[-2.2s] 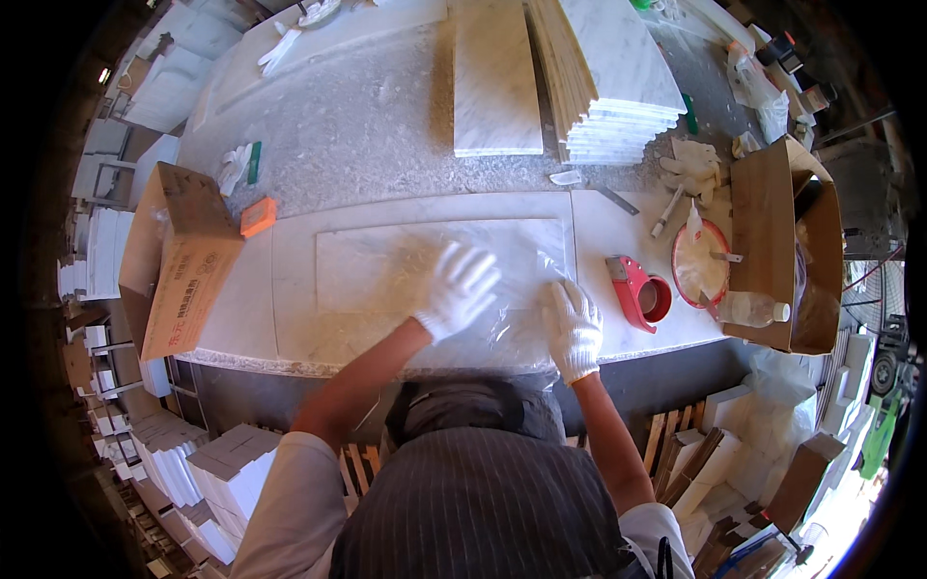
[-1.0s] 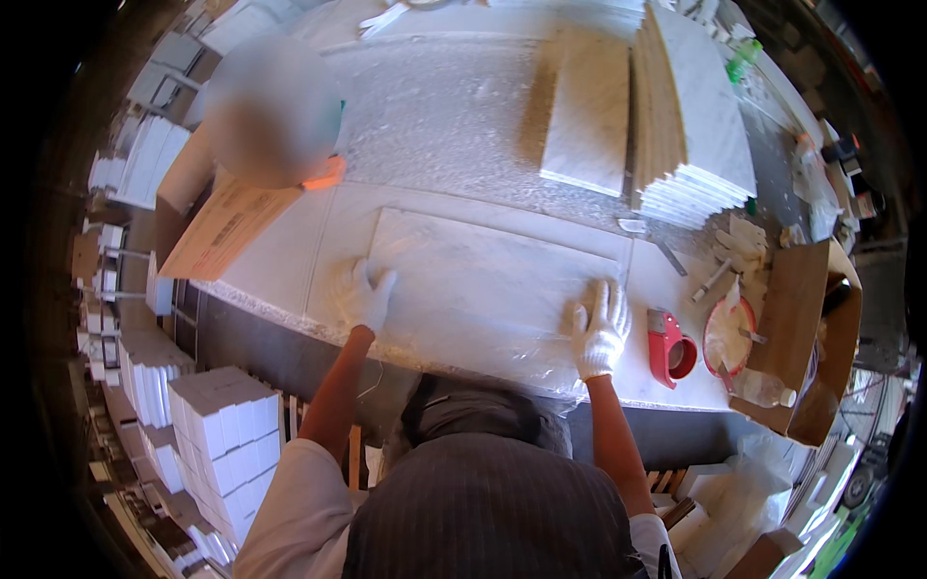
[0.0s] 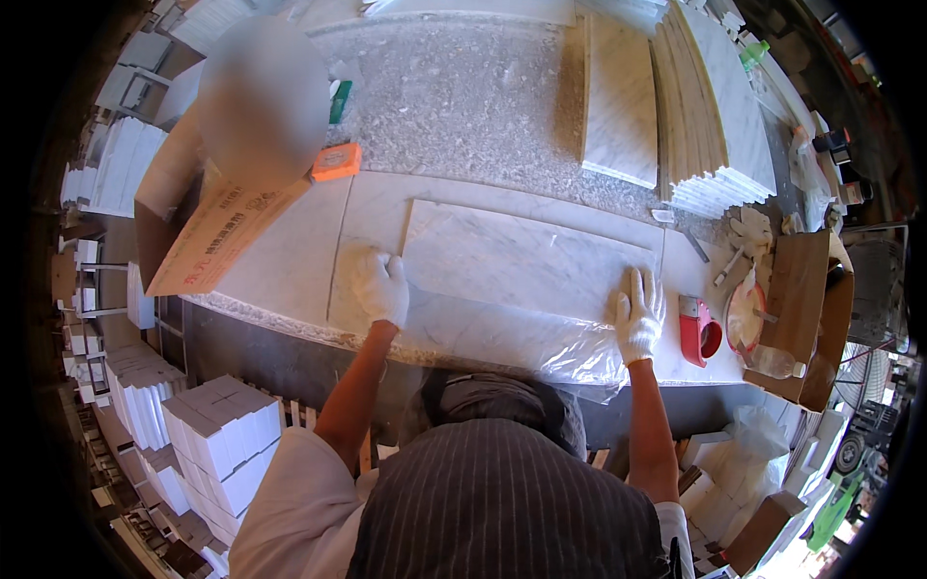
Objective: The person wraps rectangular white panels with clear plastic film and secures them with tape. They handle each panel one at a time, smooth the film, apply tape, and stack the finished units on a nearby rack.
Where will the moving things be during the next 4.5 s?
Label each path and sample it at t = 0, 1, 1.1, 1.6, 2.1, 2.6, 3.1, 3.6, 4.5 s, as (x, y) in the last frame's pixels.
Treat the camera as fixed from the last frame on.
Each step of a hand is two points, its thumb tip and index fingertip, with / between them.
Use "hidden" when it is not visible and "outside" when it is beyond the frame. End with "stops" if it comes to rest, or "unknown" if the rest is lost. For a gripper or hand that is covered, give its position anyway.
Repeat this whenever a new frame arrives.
clear plastic film sheet: (510, 313) (525, 307) stops
right hand: (624, 296)/(638, 272) (621, 299)/(633, 273) (621, 299)/(633, 272) (620, 297)/(636, 272) (635, 294)/(660, 279) (643, 291)/(647, 296) (648, 288)/(650, 296) (649, 288)/(652, 296) (623, 295)/(636, 268)

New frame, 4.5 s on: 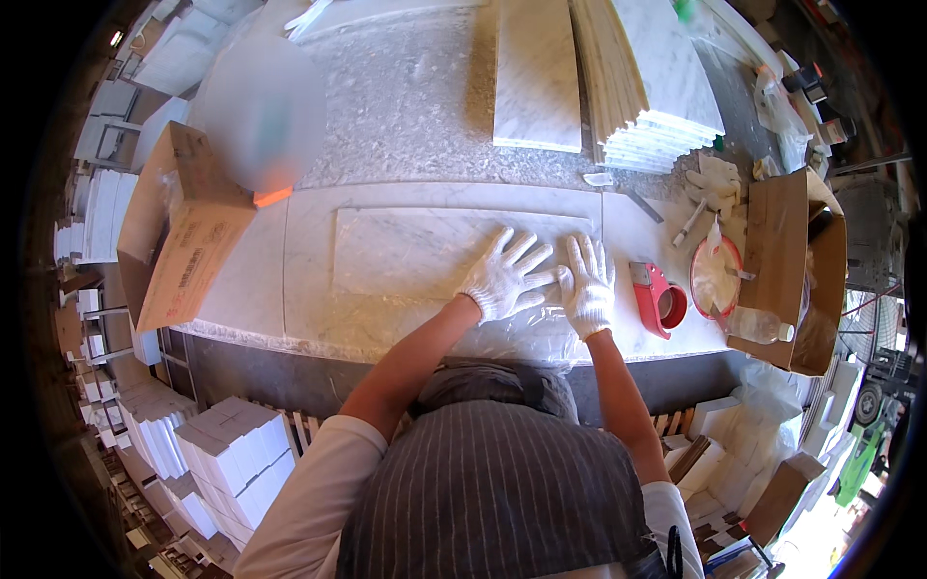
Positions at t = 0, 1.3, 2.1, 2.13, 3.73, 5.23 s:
clear plastic film sheet: (455, 292) (446, 296) (467, 309) stops
white marble panel: (536, 71) (536, 71) (536, 71) (536, 71) (502, 66) (486, 236)
left hand: (541, 298)/(553, 270) (335, 260)/(327, 263) (426, 212)/(412, 181) (451, 206)/(441, 174) (488, 61)/(486, 67) (415, 258)/(433, 239)
right hand: (563, 271)/(574, 241) (559, 269)/(574, 237) (554, 275)/(570, 244) (554, 275)/(569, 244) (552, 287)/(567, 257) (553, 274)/(563, 261)

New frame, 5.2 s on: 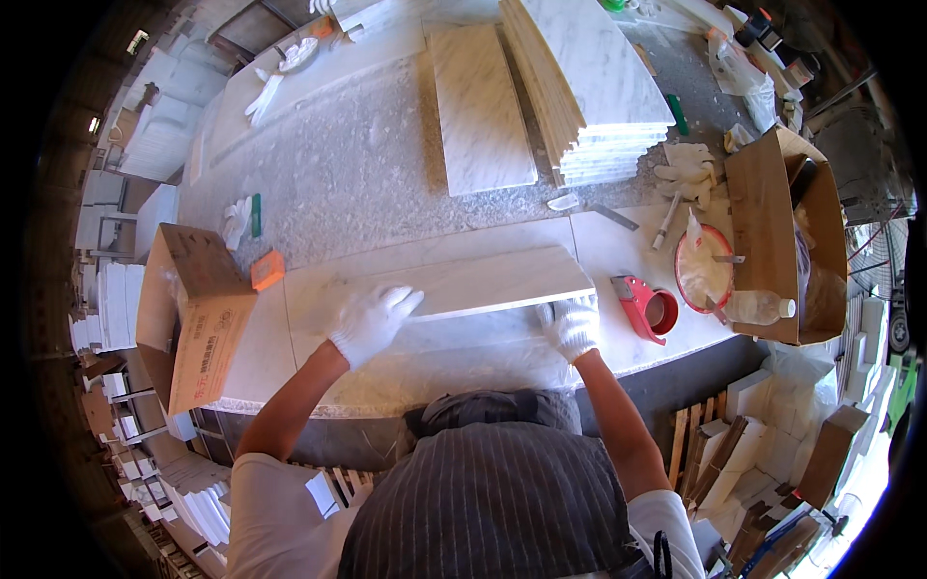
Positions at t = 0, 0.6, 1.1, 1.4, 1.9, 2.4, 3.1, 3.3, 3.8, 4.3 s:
white marble panel: (461, 287) (454, 297) (450, 312) (447, 312) (448, 312) (446, 307) (460, 298) stops
white marble panel: (594, 61) (594, 61) (594, 61) (594, 61) (594, 61) (594, 61) (594, 61) (585, 48) (555, 49) (507, 180)
left hand: (403, 317)/(415, 297) (408, 330)/(425, 310) (436, 357)/(438, 330) (417, 364)/(401, 316) (379, 369)/(339, 318) (379, 364)/(342, 316) (485, 236)/(473, 220) (560, 167)/(541, 157) (545, 88)/(544, 102) (419, 270)/(429, 251)
right hand: (540, 303)/(549, 288) (564, 300)/(570, 278) (585, 293)/(581, 275) (569, 297)/(577, 274) (564, 293)/(573, 278) (564, 290)/(576, 268) (660, 127)/(689, 117) (655, 125)/(674, 117) (620, 141)/(625, 133) (613, 183)/(597, 164)

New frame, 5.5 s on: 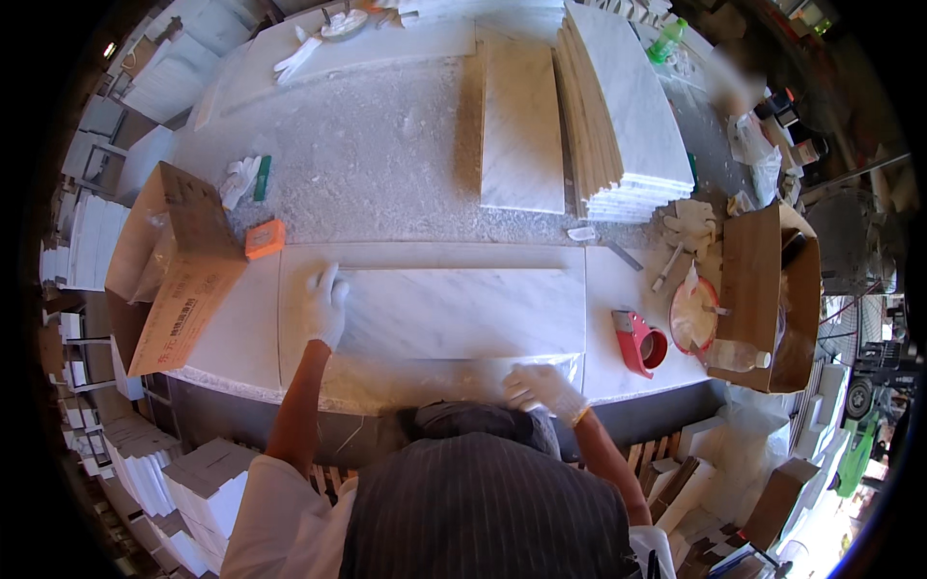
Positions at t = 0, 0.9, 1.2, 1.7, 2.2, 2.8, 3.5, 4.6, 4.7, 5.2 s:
clear plastic film sheet: (452, 381) (452, 381) (452, 381) (454, 382) (451, 387) (452, 285) (445, 280) (451, 280) stops
left hand: (346, 285)/(335, 265) (342, 301)/(334, 288) (344, 302)/(331, 287) (354, 369)/(345, 365) (346, 373)/(359, 374) (375, 311)/(380, 287) (417, 312)/(415, 279) (414, 313)/(414, 282) (417, 311)/(418, 281) (398, 303)/(396, 272)
right hand: (528, 359)/(516, 368) (572, 341)/(578, 336) (571, 342)/(577, 337) (556, 386)/(575, 374) (553, 398)/(547, 388) (543, 340)/(547, 308) (484, 335)/(488, 300) (560, 271)/(571, 253) (506, 314)/(508, 294) (557, 286)/(571, 258)

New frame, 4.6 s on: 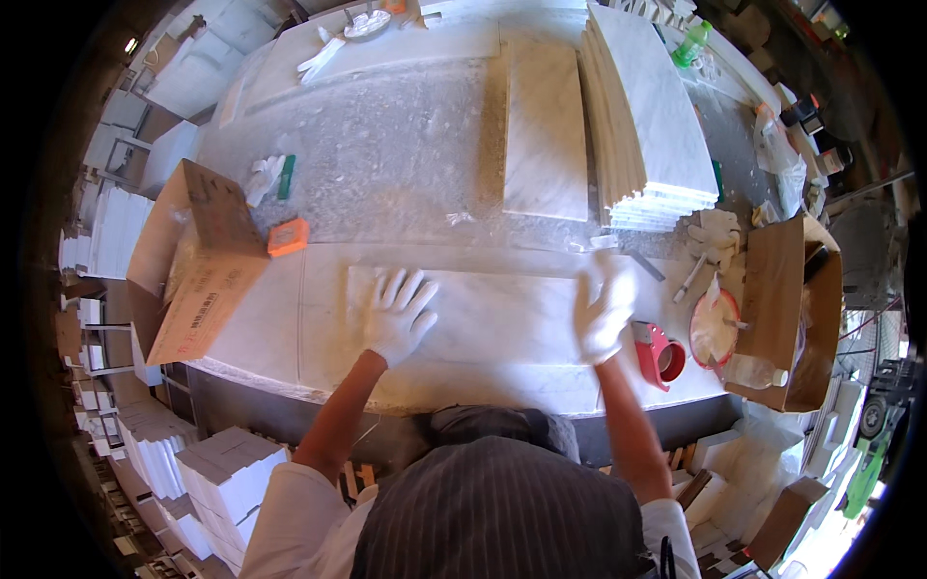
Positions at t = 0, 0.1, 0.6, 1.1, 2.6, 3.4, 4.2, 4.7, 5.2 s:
clear plastic film sheet: (471, 282) (482, 285) (468, 286) (479, 275) (467, 235) stops
white marble panel: (655, 98) (655, 98) (655, 98) (655, 98) (643, 97) (578, 250) (497, 327) (491, 320) (560, 305)
left hand: (431, 315)/(432, 284) (435, 314)/(436, 284) (416, 305)/(415, 274) (411, 243)/(403, 220) (618, 84)/(612, 95) (425, 305)/(411, 270) (446, 353)/(461, 335) (450, 364)/(468, 334) (552, 313)/(565, 276)
right hand: (579, 278)/(591, 261) (524, 320)/(527, 299) (577, 293)/(591, 265) (571, 296)/(591, 268) (568, 299)/(589, 275) (584, 284)/(583, 273) (592, 278)/(580, 272) stops

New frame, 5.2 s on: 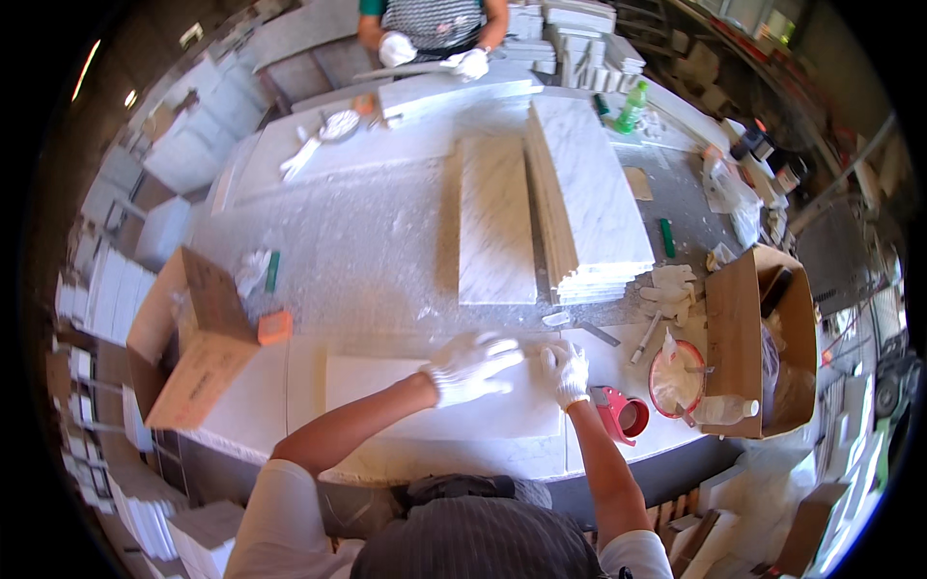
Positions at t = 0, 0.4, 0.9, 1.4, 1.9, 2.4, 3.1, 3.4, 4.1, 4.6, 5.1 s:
white marble panel: (591, 181) (591, 181) (590, 183) (575, 193) (585, 197) (505, 257) (439, 425) (444, 407) (442, 398) stops
left hand: (509, 389)/(518, 356) (630, 282)/(646, 261) (643, 270)/(652, 265) (570, 188)/(546, 173) (568, 193)/(570, 199) (445, 294)/(448, 285) (374, 426)/(368, 420) (392, 383)/(385, 377) (471, 446)/(490, 419) (474, 445)/(496, 416) (351, 392)/(325, 372)
right hand: (546, 354)/(546, 351) (542, 359)/(542, 353) (545, 360)/(545, 354) (546, 361)/(543, 357) (548, 360)/(544, 357) (549, 357)/(547, 352) (550, 348)/(544, 347) (554, 345)/(547, 345) (557, 342)/(550, 347) (558, 344)/(556, 339) (561, 343)/(561, 333)

